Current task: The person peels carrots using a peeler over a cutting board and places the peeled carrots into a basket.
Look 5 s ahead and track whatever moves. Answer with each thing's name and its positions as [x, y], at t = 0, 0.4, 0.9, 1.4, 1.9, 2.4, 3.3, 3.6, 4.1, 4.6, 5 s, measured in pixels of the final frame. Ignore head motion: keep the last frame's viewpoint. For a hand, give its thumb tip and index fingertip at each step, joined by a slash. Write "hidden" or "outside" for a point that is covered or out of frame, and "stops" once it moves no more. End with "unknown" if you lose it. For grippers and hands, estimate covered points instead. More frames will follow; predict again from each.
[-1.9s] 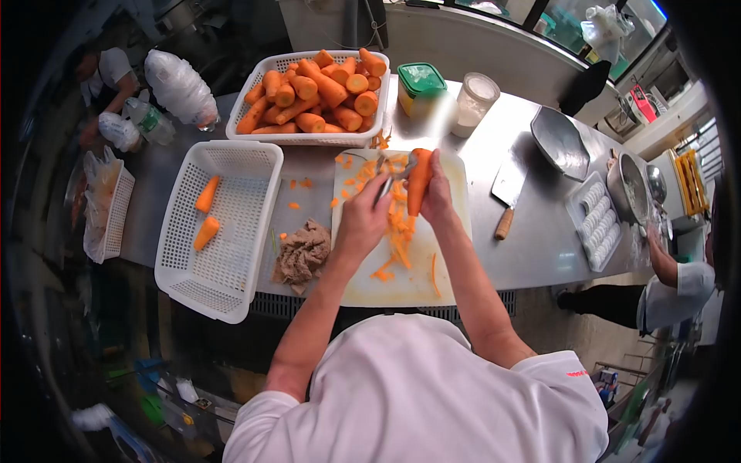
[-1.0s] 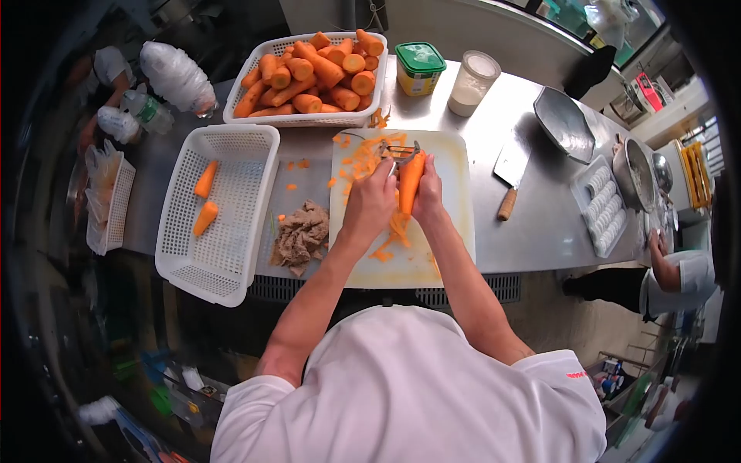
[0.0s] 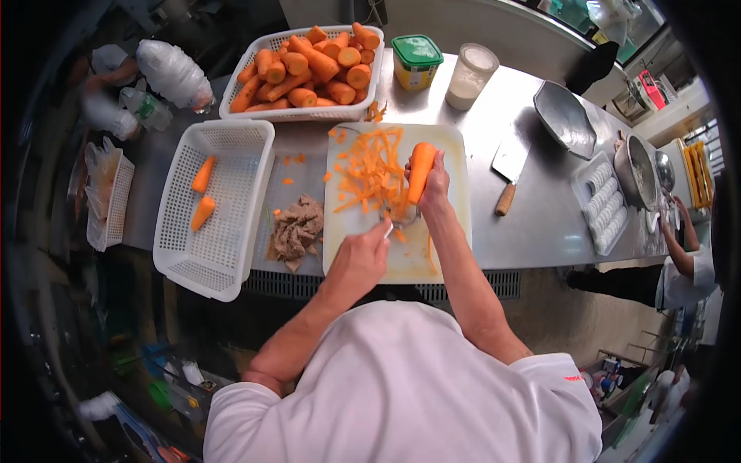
metal Y-shaped peeler: [396, 218] [389, 210] [393, 156] [398, 166] [395, 159] [392, 157] [387, 155] [383, 185] [385, 155] [390, 158] [371, 207]
left hand: [387, 224]/[387, 206] [390, 221]/[391, 204] [391, 188]/[391, 170] [396, 193]/[396, 174] [395, 182]/[393, 166] [388, 187]/[389, 168] [388, 185]/[385, 165] [379, 210]/[380, 190] [385, 182]/[383, 166] [393, 188]/[392, 171] [352, 228]/[359, 212]
right hand: [444, 150]/[417, 148] [447, 150]/[419, 148] [438, 151]/[411, 150] [439, 145]/[413, 149] [446, 146]/[417, 147] [442, 147]/[413, 150] [431, 146]/[403, 149] [438, 153]/[410, 156] [431, 150]/[402, 152] [435, 145]/[404, 144] [450, 145]/[418, 149]

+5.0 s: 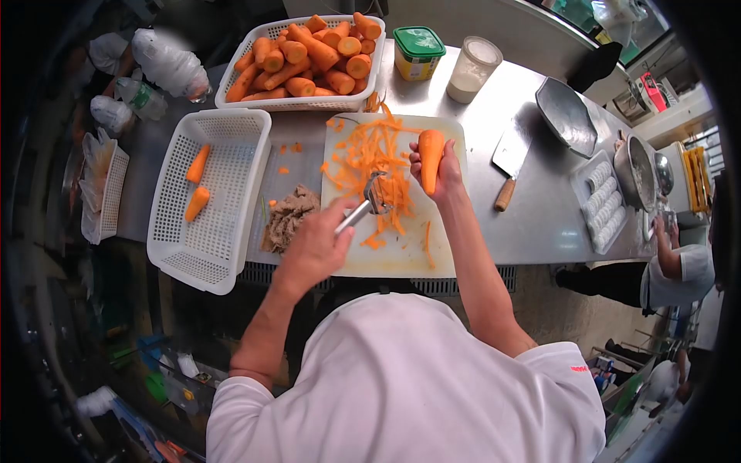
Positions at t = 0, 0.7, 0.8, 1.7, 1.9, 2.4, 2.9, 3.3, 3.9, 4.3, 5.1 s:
metal Y-shaped peeler: [370, 200] [359, 152] [379, 165] [350, 151] [381, 170] [388, 169] [392, 168] [381, 160] [361, 151] [361, 155] [348, 189]
tapered orange carrot: [431, 160] [397, 199] [395, 199] [401, 195] [395, 196] [396, 197] [399, 198] [401, 196] [408, 199] [400, 197] [409, 178]
left hand: [351, 221]/[358, 205] [341, 116]/[344, 125] [357, 120]/[359, 130] [334, 113]/[337, 123] [359, 122]/[361, 131] [356, 122]/[358, 133] [364, 120]/[365, 132] [365, 118]/[366, 130] [345, 116]/[347, 127] [350, 121]/[353, 132] [319, 154]/[323, 163]
right hand: [451, 138]/[418, 141] [393, 224]/[389, 197] [392, 222]/[388, 194] [398, 217]/[403, 190] [391, 218]/[395, 189] [396, 220]/[402, 189] [407, 220]/[409, 189] [397, 220]/[404, 190] [407, 220]/[414, 190] [397, 225]/[404, 192] [387, 203]/[394, 174]

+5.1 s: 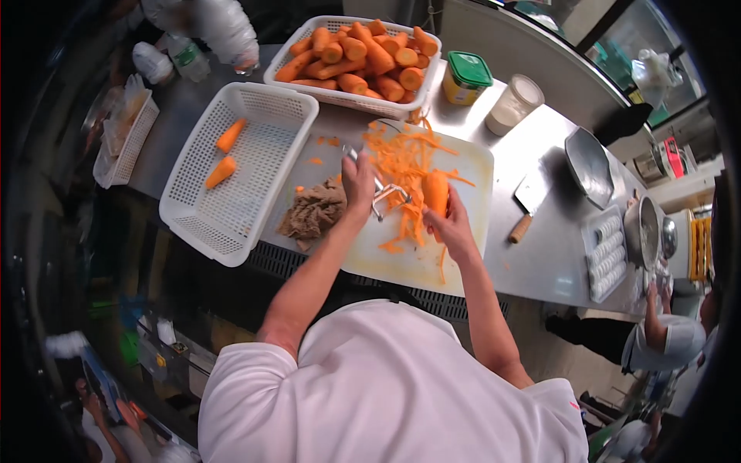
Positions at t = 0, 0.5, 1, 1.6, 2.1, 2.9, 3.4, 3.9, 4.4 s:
metal Y-shaped peeler: [382, 191] [357, 215] [357, 220] [352, 206] [443, 158] [445, 153] [435, 181] [431, 209] [434, 157]
tapered orange carrot: [437, 194] [230, 188] stops
short stubby carrot: [352, 83] [352, 83] [360, 85] [414, 78] [452, 159] [448, 177] [452, 170] [455, 176] [449, 177]
left hand: [363, 151]/[363, 160] [328, 188]/[333, 195] [338, 228]/[335, 219] [347, 226]/[342, 206] [431, 187]/[436, 163] [435, 183]/[440, 161] [432, 200]/[436, 178] [425, 218]/[430, 199] [427, 192]/[430, 172]
right hand: [419, 211]/[429, 186] [329, 104]/[333, 89] [362, 86]/[375, 73] [438, 63]/[438, 56] [482, 143]/[459, 140] [476, 155]/[452, 153] [477, 153]/[452, 149] [479, 158]/[457, 155] [476, 160]/[453, 156]

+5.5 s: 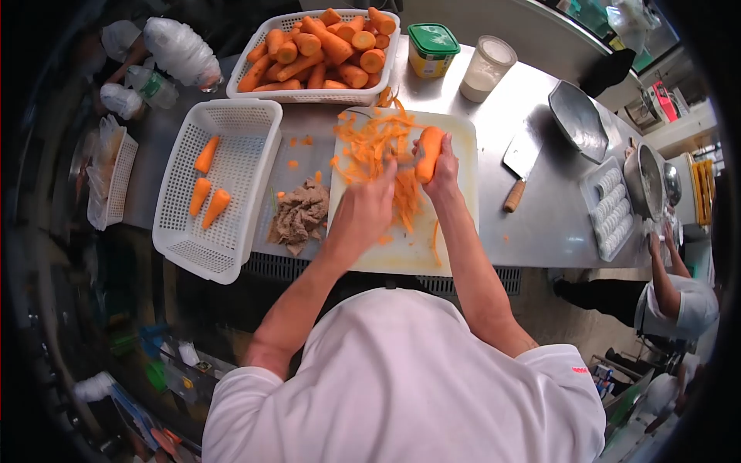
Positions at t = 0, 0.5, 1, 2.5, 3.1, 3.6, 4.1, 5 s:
metal Y-shaped peeler: [399, 161] [403, 139] [407, 157] [386, 157] [365, 183] [363, 163] [395, 173] [405, 175]
short stubby carrot: [428, 154] [420, 159] [424, 156] [418, 158] [422, 161] [393, 199] [406, 196] [417, 201]
left hand: [396, 192]/[396, 168] [398, 170]/[397, 148] [400, 192]/[400, 170] [385, 196]/[387, 176] [324, 210]/[328, 194] [341, 118]/[346, 130] [366, 116]/[370, 128] [382, 115]/[386, 129]
right hand: [451, 135]/[427, 134] [448, 133]/[423, 133] [448, 139]/[425, 135] [436, 136]/[411, 138] [428, 153]/[416, 142] [393, 223]/[383, 190] [408, 221]/[407, 182] [416, 216]/[416, 184]

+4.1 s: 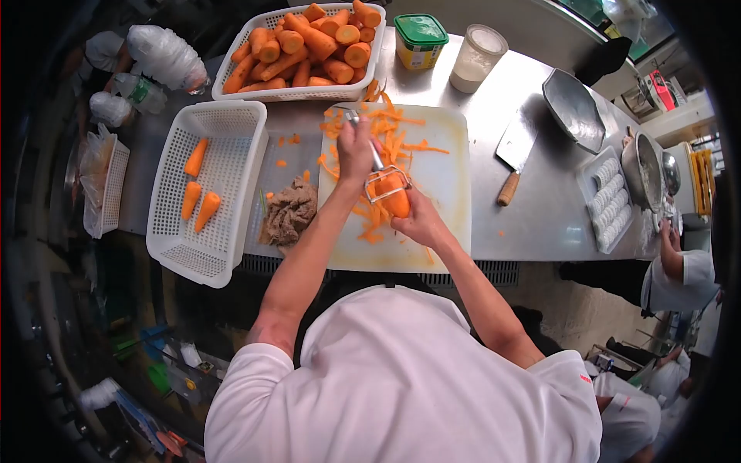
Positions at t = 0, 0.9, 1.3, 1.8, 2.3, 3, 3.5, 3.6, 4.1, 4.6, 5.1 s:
metal Y-shaped peeler: [381, 171] [391, 172] [367, 146] [371, 150] [382, 161] [388, 168] [378, 157] [381, 161] [346, 151] [319, 181] [316, 186]
short stubby carrot: [394, 194] [404, 199] [404, 195] [406, 195] [404, 193] [403, 190] [399, 191] [395, 191] [397, 202] [351, 210] [342, 201]
left hand: [349, 113]/[354, 126] [365, 112]/[370, 126] [353, 108]/[359, 123] [354, 107]/[357, 122] [352, 109]/[359, 125] [358, 109]/[361, 121] [347, 109]/[353, 122] [355, 113]/[361, 127] [326, 117]/[332, 129] [277, 153]/[286, 161] [275, 160]/[285, 169]
right hand: [396, 220]/[394, 180] [403, 216]/[403, 182] [402, 224]/[404, 192] [412, 220]/[415, 192] [402, 216]/[409, 183] [399, 213]/[404, 188] [406, 209]/[409, 184] [405, 210]/[407, 185] [397, 219]/[406, 189] [364, 190]/[361, 165] [351, 212]/[353, 193]

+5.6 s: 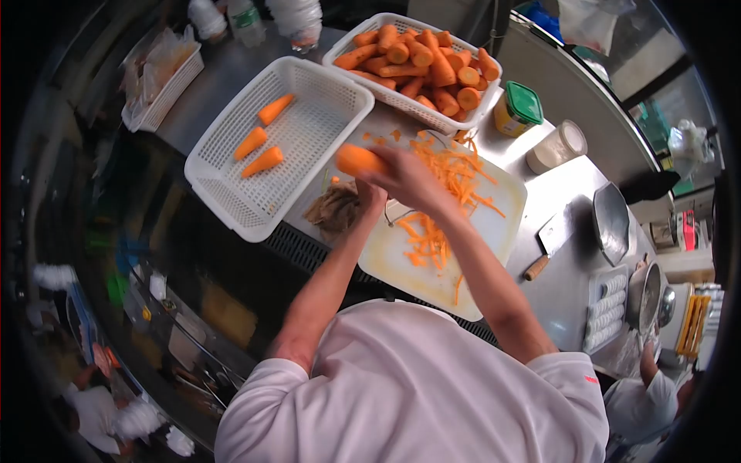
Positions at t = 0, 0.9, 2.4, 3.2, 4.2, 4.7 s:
metal Y-shaped peeler: [394, 210] [398, 223] [475, 236] [496, 196] [485, 268] [491, 246]
short stubby carrot: [361, 162] [285, 133] stops
large thick carrot: [468, 100] [468, 99] [503, 207] [491, 209] [510, 209] [509, 213]
left hand: [370, 159]/[375, 161] [386, 238]/[382, 217] [463, 255]/[477, 234] [484, 218]/[492, 201] [472, 267]/[483, 250] [480, 254]/[490, 231]
right hand: [364, 177]/[372, 162] [468, 94]/[467, 85] [538, 197]/[518, 185] [528, 195]/[503, 184] [537, 207]/[516, 187] [538, 207]/[519, 191]

